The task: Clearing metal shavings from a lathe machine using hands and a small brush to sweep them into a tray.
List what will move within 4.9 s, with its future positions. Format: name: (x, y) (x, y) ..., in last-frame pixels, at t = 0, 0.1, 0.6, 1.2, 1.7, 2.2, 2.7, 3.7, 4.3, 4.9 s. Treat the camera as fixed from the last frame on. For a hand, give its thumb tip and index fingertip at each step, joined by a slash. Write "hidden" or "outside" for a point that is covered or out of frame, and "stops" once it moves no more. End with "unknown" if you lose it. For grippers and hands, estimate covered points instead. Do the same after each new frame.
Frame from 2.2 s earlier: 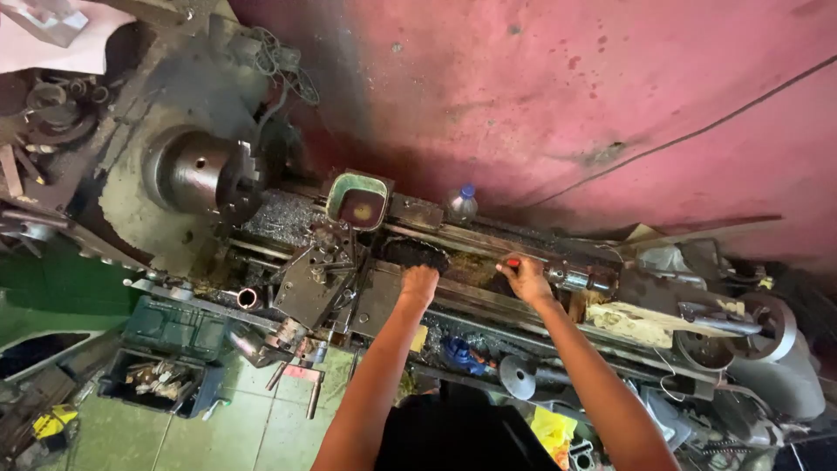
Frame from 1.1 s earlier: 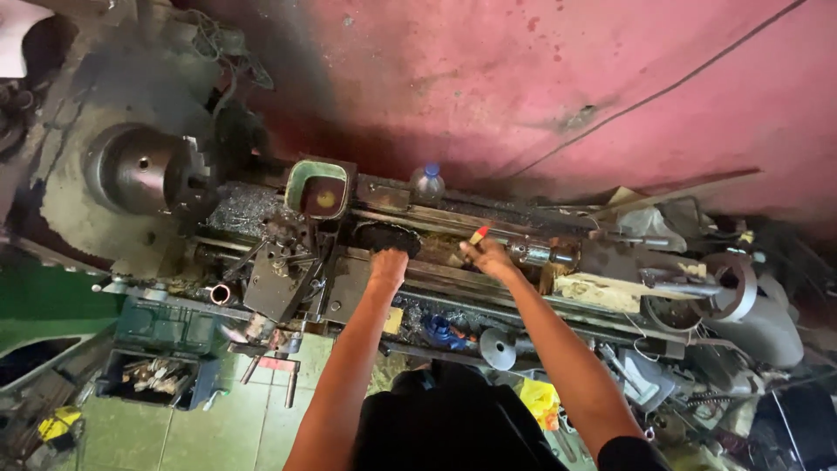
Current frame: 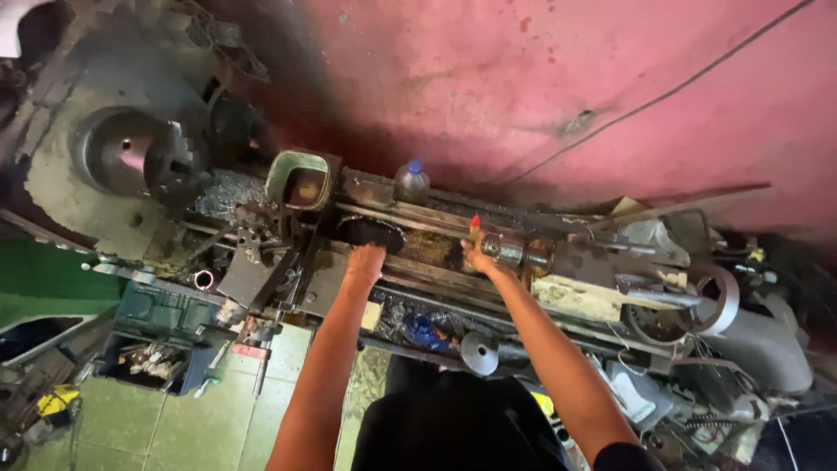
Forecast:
small paintbrush with red-tipped handle: (472, 239) (473, 235) (475, 237) (490, 238) (492, 249) (460, 245) (439, 243) (445, 249) (436, 240) (425, 244)
left hand: (375, 268)/(379, 260) (375, 268)/(378, 257) (374, 257)/(379, 251) (373, 249)/(378, 250) (376, 246)/(381, 248) (375, 246)/(380, 251) (375, 247)/(380, 249) stops
right hand: (482, 241)/(468, 231) (479, 248)/(471, 232) (488, 254)/(491, 238) (484, 258)/(496, 249) (482, 256)/(488, 255) (451, 243)/(450, 239) (435, 248)/(435, 248) (438, 254)/(441, 251) (431, 239)/(431, 234) (422, 247)/(422, 241)

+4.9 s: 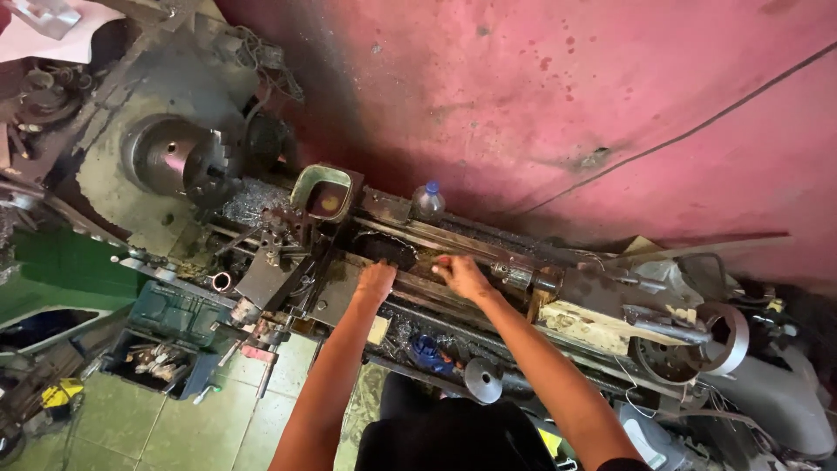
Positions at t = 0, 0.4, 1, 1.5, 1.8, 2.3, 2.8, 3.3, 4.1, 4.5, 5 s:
small paintbrush with red-tipped handle: (438, 268) (441, 259) (425, 256) (426, 253) (450, 235) (438, 225) (435, 223) (433, 225) (434, 225) (426, 224) (400, 207)
left hand: (385, 273)/(390, 274) (385, 274)/(391, 273) (389, 272)/(394, 272) (387, 275)/(392, 276) (389, 272)/(396, 269) (391, 270)/(398, 270) (394, 272)/(399, 273) (391, 274)/(397, 275) (385, 278)/(393, 272) (395, 289)/(399, 266) (329, 218)/(309, 204)
right hand: (435, 271)/(435, 265) (435, 262)/(436, 255) (419, 266)/(424, 267) (418, 261)/(421, 258) (437, 227)/(443, 235) (428, 220)/(431, 220) (423, 220)/(428, 222) (426, 223)/(433, 224) (429, 223)/(438, 231) (420, 220)/(424, 219) (393, 208)/(396, 204)

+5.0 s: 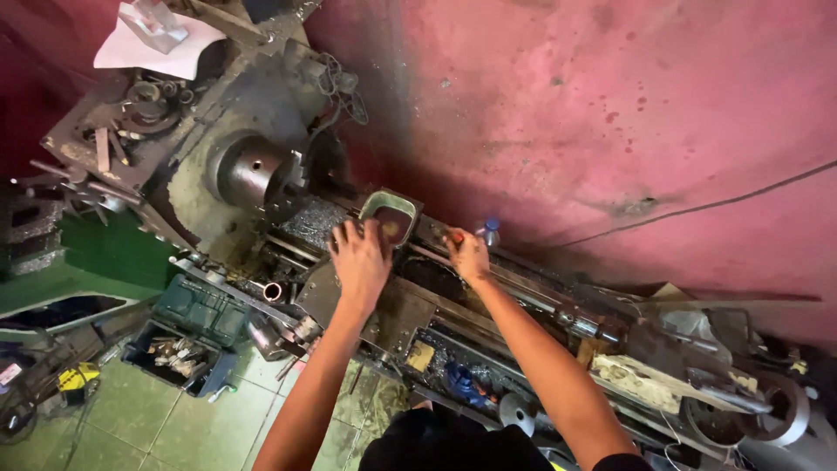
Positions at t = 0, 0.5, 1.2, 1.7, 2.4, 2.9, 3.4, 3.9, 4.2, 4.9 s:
small paintbrush with red-tipped handle: (449, 238) (423, 235) (436, 225) (421, 221) (424, 221) (426, 213) (427, 219) (426, 218) (424, 226) (424, 225)
right hand: (441, 238)/(444, 234) (419, 234)/(420, 227) (429, 222)/(432, 216) (417, 223)/(418, 218) (419, 224)/(421, 218) (422, 219)/(422, 212) (424, 223)/(422, 215) stops

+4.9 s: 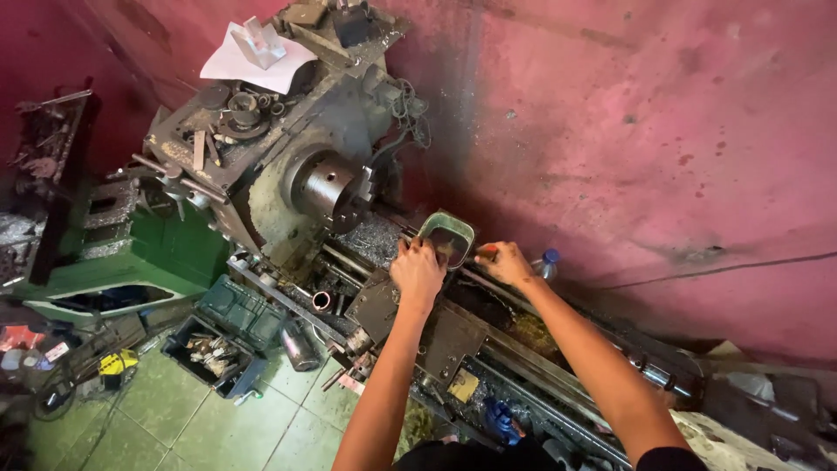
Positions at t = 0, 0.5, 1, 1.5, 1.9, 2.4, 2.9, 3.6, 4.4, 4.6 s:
small paintbrush with red-tipped handle: (481, 254) (483, 254) (488, 240) (499, 237) (499, 252) (507, 247) (509, 259) (529, 262) (533, 291) (541, 284)
right hand: (478, 256)/(477, 248) (481, 254)/(480, 246) (485, 241)/(485, 235) (490, 235)/(500, 235) (492, 254)/(497, 254) (498, 250)/(502, 247) (501, 262)/(509, 264) (521, 265)/(529, 264) (523, 289)/(527, 285) (531, 282)/(535, 281)

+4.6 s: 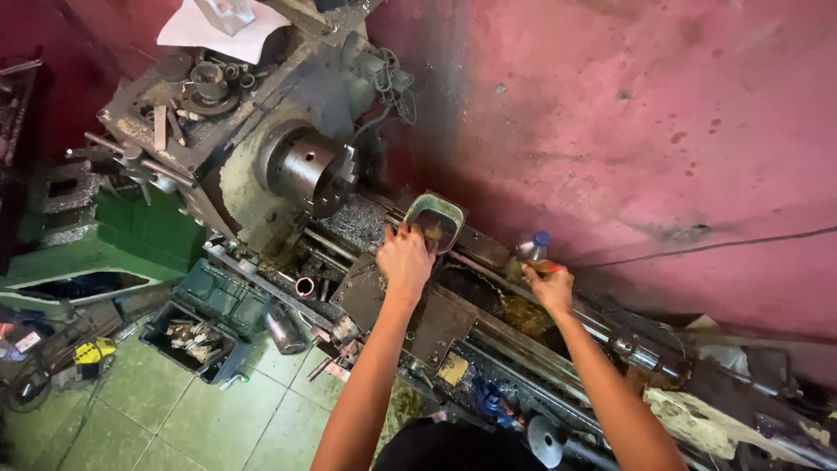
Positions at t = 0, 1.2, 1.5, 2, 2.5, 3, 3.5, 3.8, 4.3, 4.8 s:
small paintbrush with red-tipped handle: (531, 268) (491, 260) (478, 250) (465, 242) (470, 246) (478, 253) (486, 266) (483, 264) (467, 269) (464, 278)
right hand: (521, 266)/(525, 265) (489, 264)/(492, 262) (468, 251)/(469, 243) (462, 247)/(462, 241) (464, 245)/(467, 241) (465, 253)/(470, 250) (472, 260)/(476, 255) (476, 263)/(481, 260) (459, 264)/(461, 266) (453, 281)/(457, 278)

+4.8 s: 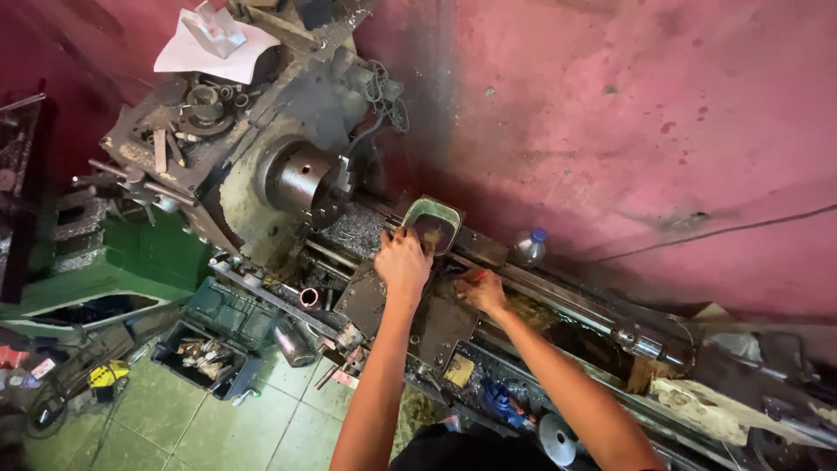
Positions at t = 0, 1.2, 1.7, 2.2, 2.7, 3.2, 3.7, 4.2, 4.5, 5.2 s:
small paintbrush with red-tipped handle: (466, 280) (466, 283) (470, 284) (483, 284) (468, 286) (491, 297) (503, 293) (488, 300) (492, 303) (500, 318)
left hand: (432, 251)/(412, 244) (432, 252)/(413, 246) (429, 249)/(412, 245) (428, 252)/(409, 248) (427, 250)/(407, 248) (429, 252)/(408, 244) (428, 251)/(408, 245) (427, 252)/(406, 243) (428, 257)/(407, 222) (462, 317)/(460, 325)
right hand: (455, 283)/(459, 281) (453, 288)/(457, 293) (454, 291)/(461, 292) (472, 287)/(478, 285) (457, 292)/(464, 294) (480, 303)/(489, 303) (493, 295)/(501, 293) (479, 305)/(490, 300) (481, 311)/(492, 306) (491, 321)/(505, 317)

